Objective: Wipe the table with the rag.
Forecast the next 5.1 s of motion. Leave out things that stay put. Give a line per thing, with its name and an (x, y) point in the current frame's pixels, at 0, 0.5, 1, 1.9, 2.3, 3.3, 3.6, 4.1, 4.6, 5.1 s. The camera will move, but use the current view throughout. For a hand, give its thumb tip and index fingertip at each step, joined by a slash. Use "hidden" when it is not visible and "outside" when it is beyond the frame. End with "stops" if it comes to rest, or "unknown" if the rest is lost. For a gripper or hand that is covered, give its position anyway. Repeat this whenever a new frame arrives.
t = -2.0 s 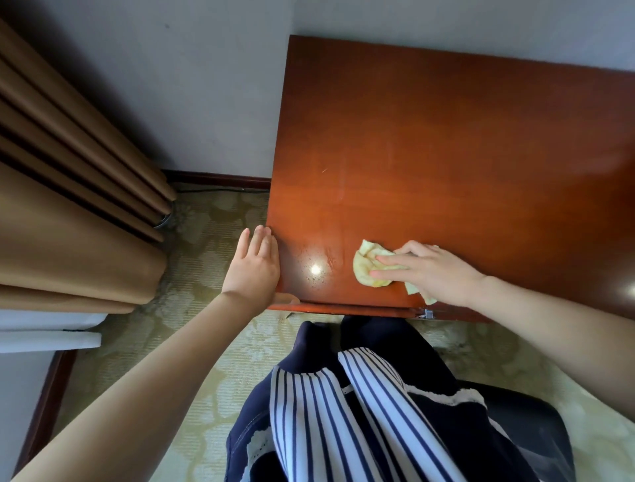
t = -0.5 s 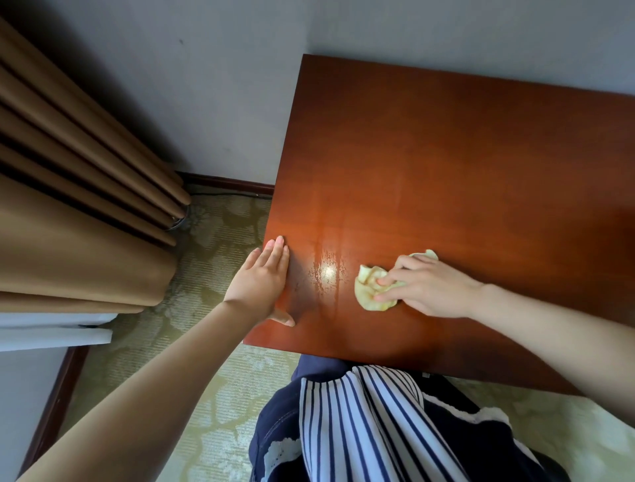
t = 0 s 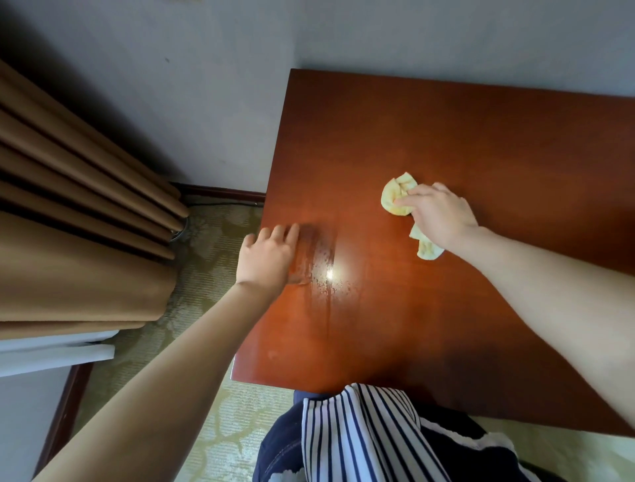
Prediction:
yellow rag: (406, 204) (355, 209) (384, 267) (344, 175) (335, 249) (387, 126) (417, 89) (404, 151) (484, 120) (411, 83)
left hand: (308, 277)/(292, 216) (314, 270)/(287, 201) (317, 270)/(289, 203) (315, 270)/(287, 203) (312, 269)/(288, 204) (365, 165)/(337, 100) (379, 155)/(348, 97) stops
right hand: (421, 203)/(396, 193) (354, 231)/(338, 210) (404, 278)/(385, 275) (344, 195)/(329, 173) (345, 264)/(323, 260) (399, 138)/(380, 127) (426, 96)/(410, 83) (414, 171)/(396, 158) (496, 129)/(481, 119) (408, 88)/(396, 75)

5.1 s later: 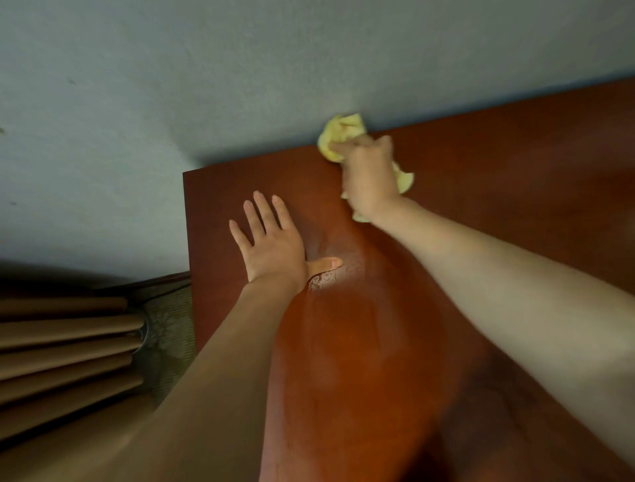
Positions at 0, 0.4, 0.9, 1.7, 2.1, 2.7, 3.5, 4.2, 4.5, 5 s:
yellow rag: (350, 147) (326, 170) (515, 198) (298, 152) (217, 172) (267, 323) (264, 175) (312, 303) (344, 216) (320, 143)
left hand: (339, 257)/(271, 192) (336, 259)/(267, 195) (345, 260)/(275, 194) (275, 287)/(213, 248) (219, 346)/(175, 322) (217, 353)/(190, 320) (222, 354)/(194, 322) (219, 355)/(192, 323) (222, 354)/(193, 321) (225, 353)/(198, 320)
right hand: (349, 156)/(327, 140) (339, 177)/(312, 164) (513, 213)/(505, 183) (301, 161)/(273, 144) (227, 182)/(196, 176) (302, 329)/(266, 341) (276, 182)/(248, 173) (337, 311)/(310, 317) (365, 219)/(340, 213) (329, 150)/(301, 132)

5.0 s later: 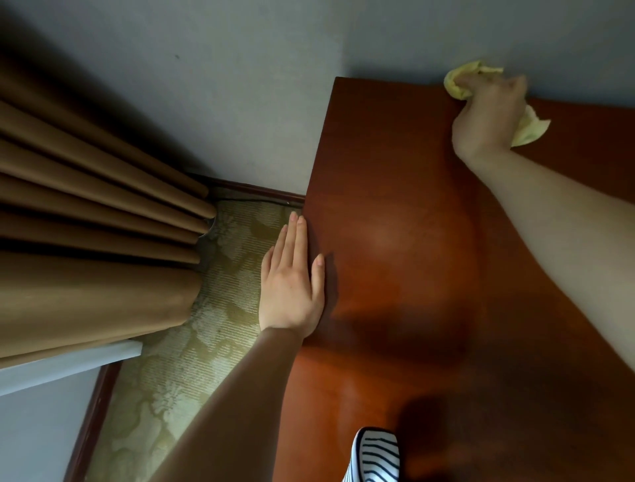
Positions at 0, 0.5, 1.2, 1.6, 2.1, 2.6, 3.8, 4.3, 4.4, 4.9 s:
yellow rag: (480, 90) (425, 154) (343, 339) (269, 477) outside (297, 463) (444, 475) outside outside (301, 442)
left hand: (317, 252)/(299, 216) (310, 250)/(291, 216) (273, 377)/(271, 329) (229, 440)/(241, 388) outside/(248, 410) outside/(249, 413) outside/(252, 415) outside/(248, 413) outside/(249, 413) (263, 474)/(255, 375)
right hand: (489, 101)/(464, 72) (431, 177)/(406, 161) (344, 359)/(324, 331) outside/(247, 480) outside outside/(274, 443) outside/(426, 443) outside outside (335, 448)/(286, 447)

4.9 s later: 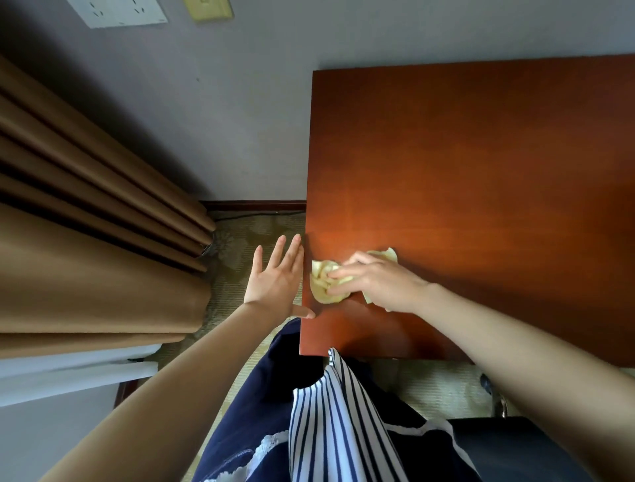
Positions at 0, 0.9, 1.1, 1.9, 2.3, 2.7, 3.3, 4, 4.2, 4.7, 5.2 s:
yellow rag: (338, 279) (328, 218) (352, 264) (425, 239) (440, 202) (377, 281) (505, 298) (425, 241) (389, 262) (414, 314) (452, 198)
left hand: (316, 310)/(299, 239) (308, 283)/(299, 211) (323, 299)/(315, 222) (352, 332)/(353, 247) (346, 329)/(349, 245) (346, 323)/(341, 241) (357, 331)/(350, 248) (343, 320)/(348, 247) (345, 320)/(345, 247) (350, 291)/(360, 229) (349, 249)/(347, 188)
right hand: (362, 278)/(329, 283) (356, 234)/(314, 219) (383, 278)/(338, 269) (455, 263)/(414, 237) (439, 228)/(422, 192) (394, 301)/(361, 286) (531, 329)/(499, 293) (415, 269)/(405, 229) (392, 292)/(365, 262) (452, 340)/(403, 315) (459, 216)/(440, 182)

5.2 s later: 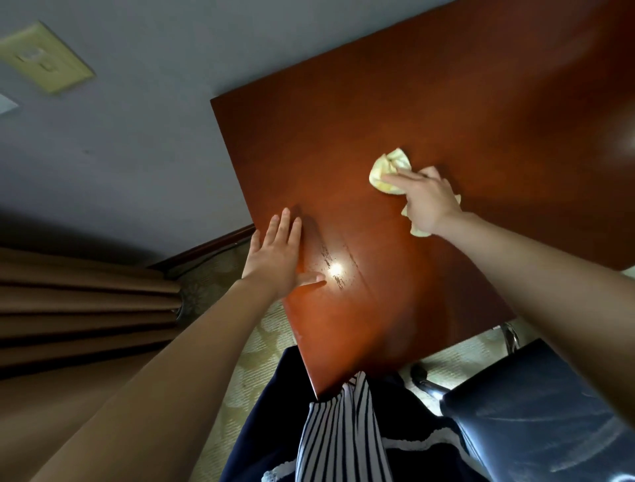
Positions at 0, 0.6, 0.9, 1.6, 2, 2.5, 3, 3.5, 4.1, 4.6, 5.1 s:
yellow rag: (399, 179) (340, 159) (359, 236) (333, 201) (316, 182) (374, 258) (410, 238) (391, 135) (377, 87) (403, 170) (444, 200)
left hand: (323, 271)/(295, 210) (309, 262)/(282, 205) (341, 291)/(298, 222) (345, 291)/(303, 216) (339, 296)/(296, 220) (335, 298)/(293, 224) (352, 253)/(316, 195) (361, 204)/(321, 138) (358, 202)/(319, 141) (369, 201)/(335, 138) (405, 214)/(369, 140)
right hand: (413, 193)/(382, 167) (350, 185)/(324, 166) (373, 250)/(346, 251) (349, 200)/(327, 208) (331, 191)/(305, 193) (388, 268)/(367, 275) (431, 241)/(411, 245) (403, 140)/(385, 139) (387, 96)/(364, 89) (421, 189)/(401, 186) (463, 204)/(446, 204)

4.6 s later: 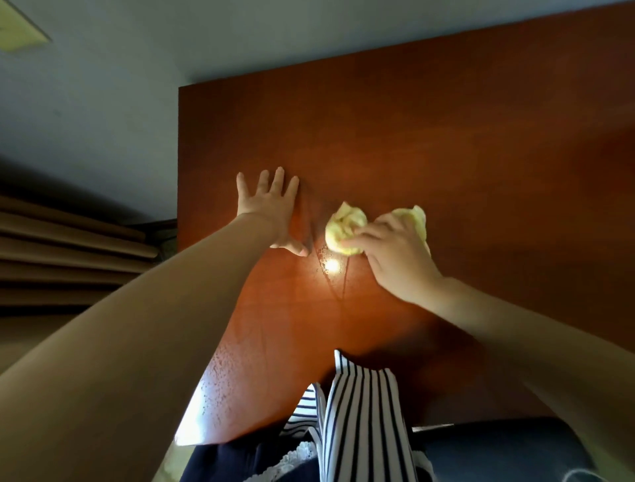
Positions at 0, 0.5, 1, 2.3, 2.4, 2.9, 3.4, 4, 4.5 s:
yellow rag: (357, 230) (391, 278) (391, 137) (414, 316) (416, 311) (491, 187) (498, 161) (427, 312) (541, 362)
left hand: (311, 253)/(296, 171) (346, 279)/(332, 183) (350, 283)/(333, 186) (369, 340)/(359, 244) (370, 334)/(362, 237) (391, 304)/(376, 207) (389, 299)/(374, 204) (381, 376)/(391, 276) (391, 409)/(428, 315)
right hand: (373, 256)/(348, 248) (412, 289)/(388, 285) (404, 138)/(383, 133) (441, 333)/(407, 331) (451, 325)/(414, 317) (509, 203)/(480, 184) (502, 183)/(478, 160) (433, 346)/(406, 326) (550, 395)/(530, 363)

